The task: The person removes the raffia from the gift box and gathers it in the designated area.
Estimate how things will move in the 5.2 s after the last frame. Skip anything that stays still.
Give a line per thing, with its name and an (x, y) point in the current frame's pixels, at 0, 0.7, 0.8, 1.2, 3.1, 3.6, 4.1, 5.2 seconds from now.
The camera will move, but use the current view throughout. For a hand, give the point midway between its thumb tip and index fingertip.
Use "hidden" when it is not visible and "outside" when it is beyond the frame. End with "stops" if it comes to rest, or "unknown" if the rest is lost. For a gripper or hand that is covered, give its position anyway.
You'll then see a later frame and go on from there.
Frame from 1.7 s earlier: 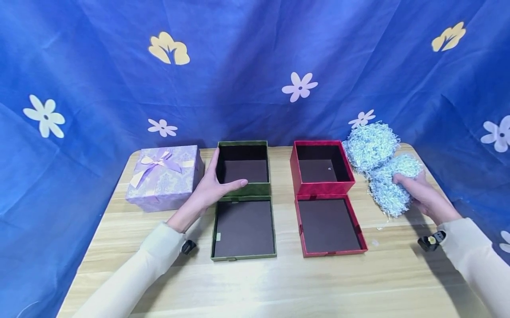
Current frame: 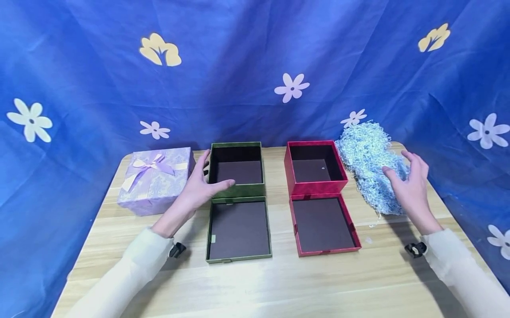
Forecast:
purple gift box lid with bow: (155, 176) (155, 176) (155, 176) (155, 176) (144, 176) (142, 170) (130, 165) (96, 232)
left hand: (206, 164) (184, 163) (176, 162) (131, 165) (105, 173) (100, 168) (77, 168) (37, 225)
right hand: (383, 158) (344, 164) (337, 164) (288, 165) (159, 176) (159, 167) (153, 162) (146, 212)

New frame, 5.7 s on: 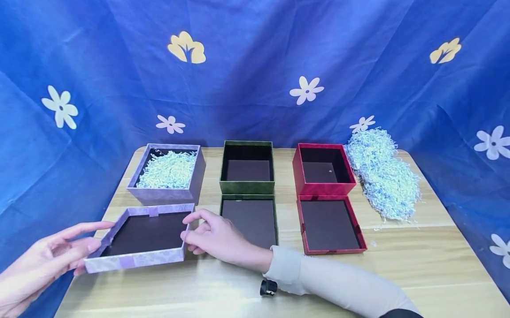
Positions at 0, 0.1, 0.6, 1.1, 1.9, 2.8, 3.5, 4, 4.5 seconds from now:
purple gift box lid with bow: (143, 237) (147, 237) (157, 234) (160, 232) stops
light blue raffia bunch: (167, 170) (167, 170) (167, 170) (167, 170) (167, 170) (156, 168) stops
left hand: (89, 234) (94, 236) (110, 238) (114, 234) (113, 182) (121, 175) stops
right hand: (166, 231) (166, 234) (169, 239) (170, 230) (154, 164) (142, 166) (142, 172) (143, 170) (142, 165)

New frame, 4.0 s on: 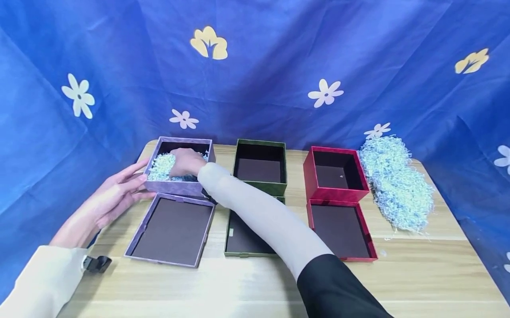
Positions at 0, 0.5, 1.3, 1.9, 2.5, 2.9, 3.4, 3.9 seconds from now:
light blue raffia bunch: (167, 166) (168, 165) (167, 156) (178, 137) (229, 133) (287, 138) (386, 152) hidden
left hand: (133, 169) (132, 169) (131, 172) (144, 162) (149, 162) stops
right hand: (154, 164) (154, 159) (159, 142) (173, 119) (228, 112) (284, 122) (381, 144) unknown

